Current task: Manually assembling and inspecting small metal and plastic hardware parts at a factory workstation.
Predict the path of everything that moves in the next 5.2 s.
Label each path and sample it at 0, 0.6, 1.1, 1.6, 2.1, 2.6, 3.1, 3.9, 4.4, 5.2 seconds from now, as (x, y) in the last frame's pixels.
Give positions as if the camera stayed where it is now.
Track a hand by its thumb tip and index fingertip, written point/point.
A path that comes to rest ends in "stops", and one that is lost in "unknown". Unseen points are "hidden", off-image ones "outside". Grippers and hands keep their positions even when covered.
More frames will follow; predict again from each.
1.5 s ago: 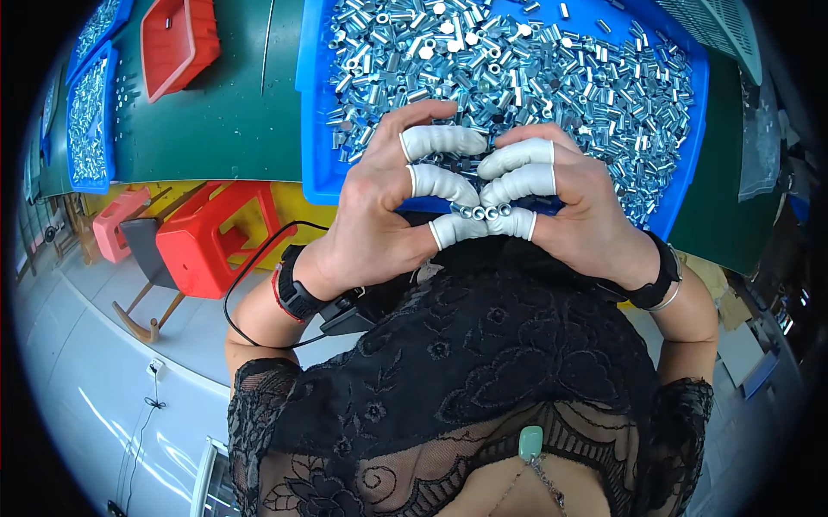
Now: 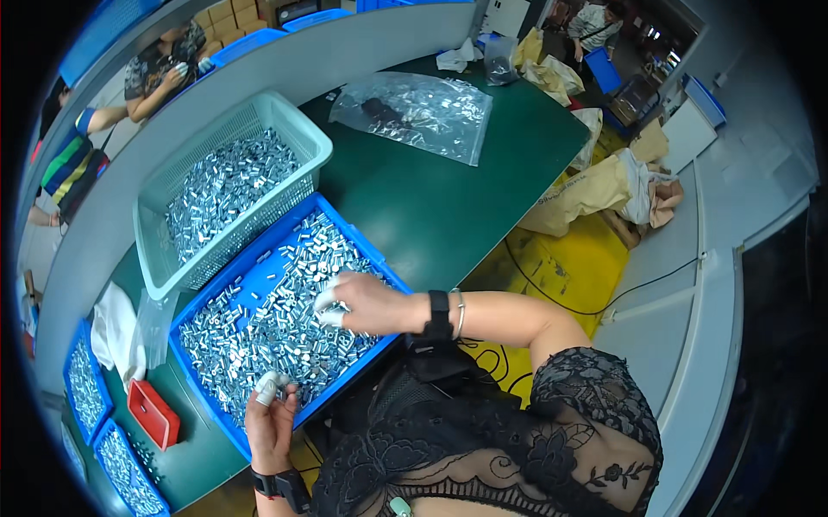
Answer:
right hand: (330, 325)/(324, 314) (358, 285)/(354, 282) stops

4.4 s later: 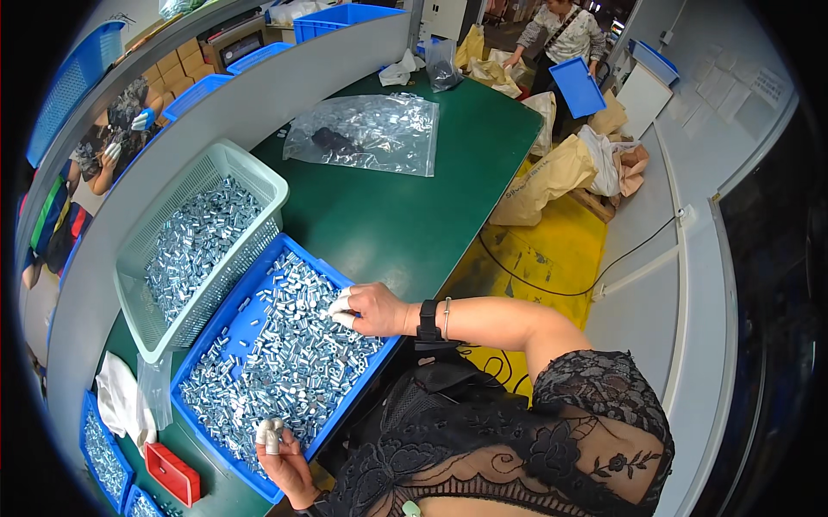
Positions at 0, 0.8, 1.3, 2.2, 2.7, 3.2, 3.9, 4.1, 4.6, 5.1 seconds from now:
bunch of small silver metal sleeves: (278, 432) (278, 432) (277, 431) (278, 432) (277, 433) (278, 431) (280, 431) (269, 413) (292, 384) (271, 351)
left hand: (269, 432)/(264, 420) (269, 431)/(264, 419) (269, 433)/(264, 420) (269, 432)/(264, 420) (269, 432)/(263, 419) (269, 432)/(264, 419) (272, 431)/(267, 417) (264, 414)/(261, 398) (282, 376)/(287, 364) (246, 346)/(267, 324)

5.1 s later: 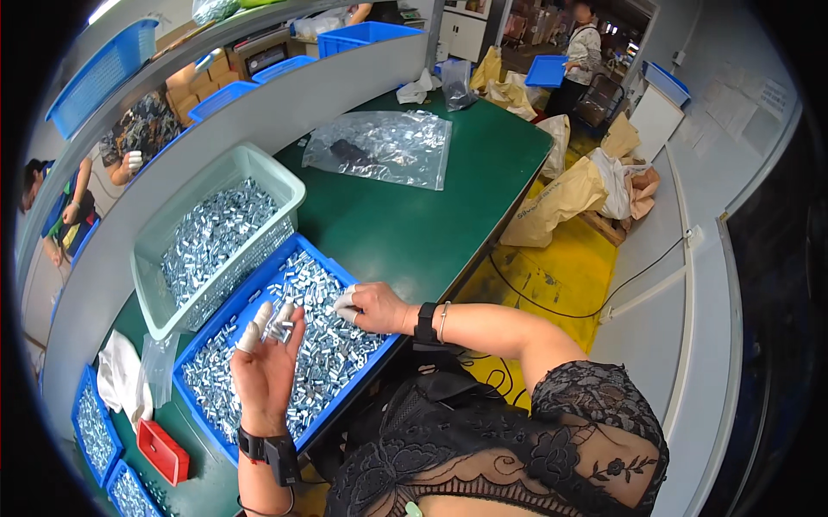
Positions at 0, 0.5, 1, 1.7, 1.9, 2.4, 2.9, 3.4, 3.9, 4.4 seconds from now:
bunch of small silver metal sleeves: (276, 332) (293, 382) hidden hidden hidden hidden hidden hidden hidden hidden
left hand: (252, 323)/(274, 307) (274, 367)/(285, 358) (175, 282)/(164, 269) (282, 302)/(276, 293) (283, 313)/(277, 308) (279, 309)/(271, 314) (271, 297)/(268, 295) (272, 299)/(272, 300) (271, 298)/(271, 301) (271, 307)/(269, 305)
right hand: (342, 312)/(340, 309) (347, 305)/(343, 302) (350, 305)/(346, 302) (353, 298)/(349, 295) (353, 314)/(349, 311) (342, 310)/(339, 306) stops

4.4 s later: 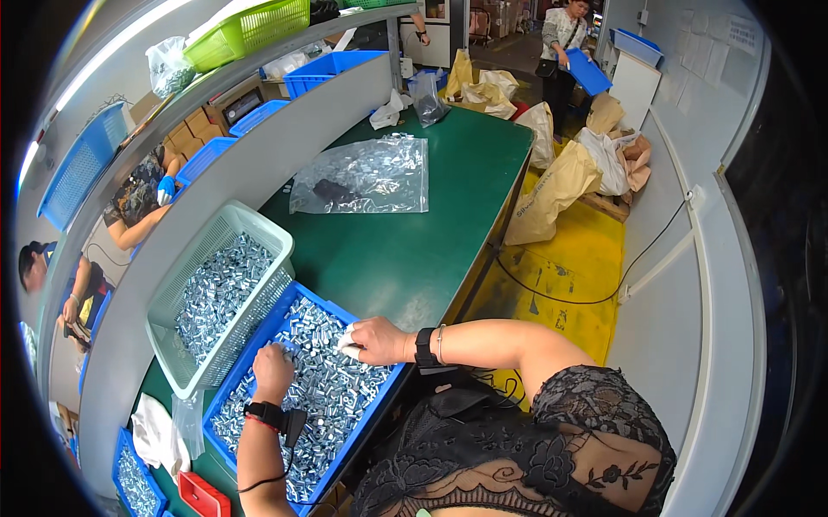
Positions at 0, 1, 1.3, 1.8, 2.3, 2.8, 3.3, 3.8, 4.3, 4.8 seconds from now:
bunch of small silver metal sleeves: (287, 352) (311, 440) (311, 440) (309, 441) (306, 441) (296, 437) (291, 436) (293, 438) (313, 430) (307, 447)
left hand: (283, 355)/(282, 353) (315, 440)/(311, 435) (316, 442)/(310, 435) (314, 442)/(307, 435) (310, 443)/(304, 435) (301, 437)/(296, 430) (295, 437)/(289, 430) (298, 439)/(292, 431) (317, 434)/(312, 424) (315, 448)/(310, 437)
right hand: (346, 350)/(344, 347) (350, 350)/(348, 348) (351, 349)/(347, 346) (353, 351)/(348, 348) (350, 351)/(348, 350) (344, 347)/(342, 344) (341, 346)/(341, 343) (342, 346)/(343, 343) (337, 372)/(328, 368) (319, 443)/(302, 437)

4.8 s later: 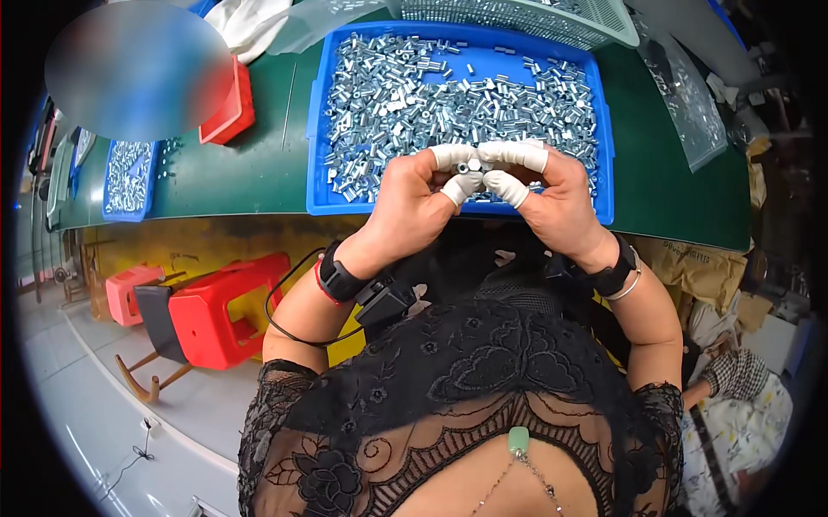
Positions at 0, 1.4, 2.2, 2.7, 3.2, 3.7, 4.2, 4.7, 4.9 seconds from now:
bunch of small silver metal sleeves: (471, 167) (459, 167) (473, 152) (475, 165) (472, 179) (462, 186) (459, 196) stops
left hand: (478, 178)/(481, 162) (448, 178)/(461, 162) (471, 164)/(472, 147) (466, 179)/(471, 160) (465, 191)/(467, 174) (460, 197)/(463, 181) (458, 202)/(456, 180) (457, 209)/(450, 183) (456, 210)/(450, 184)
right hand: (495, 181)/(486, 154) (470, 171)/(464, 161) (491, 159)/(489, 140) (491, 175)/(485, 150) (484, 191)/(481, 170) (477, 195)/(472, 176) (476, 200)/(467, 182) (472, 201)/(464, 186) (470, 201)/(461, 188)

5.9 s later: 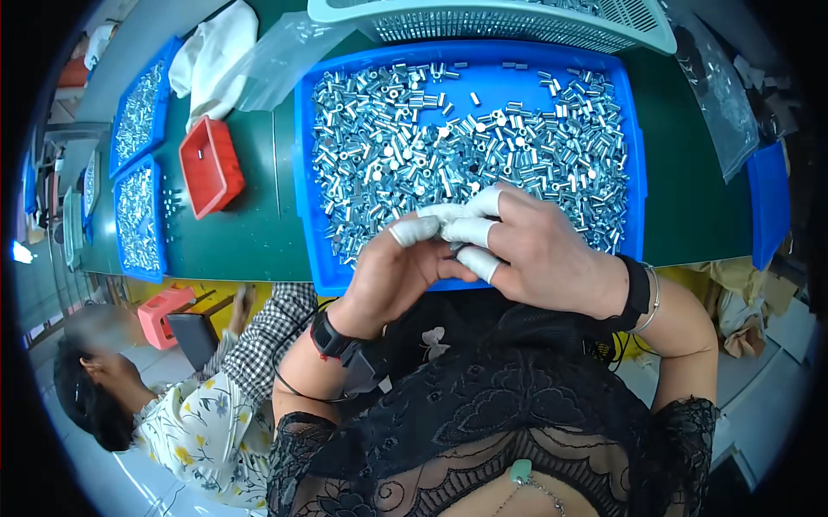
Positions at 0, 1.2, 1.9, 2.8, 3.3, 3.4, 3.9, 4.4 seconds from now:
bunch of small silver metal sleeves: hidden hidden hidden (445, 209) (460, 236) (458, 233) (464, 217) (470, 235)
left hand: (434, 215)/(470, 213) (419, 96)/(425, 92) (414, 125)/(412, 114) (434, 229)/(431, 203) (448, 251)/(443, 228) (449, 249)/(444, 228) (446, 239)/(449, 197) (452, 256)/(450, 226)
right hand: (473, 242)/(459, 224) (456, 101)/(446, 82) (470, 94)/(460, 87) (458, 224)/(441, 196) (474, 251)/(456, 225) (472, 246)/(454, 223) (480, 231)/(464, 210) (478, 249)/(465, 228)

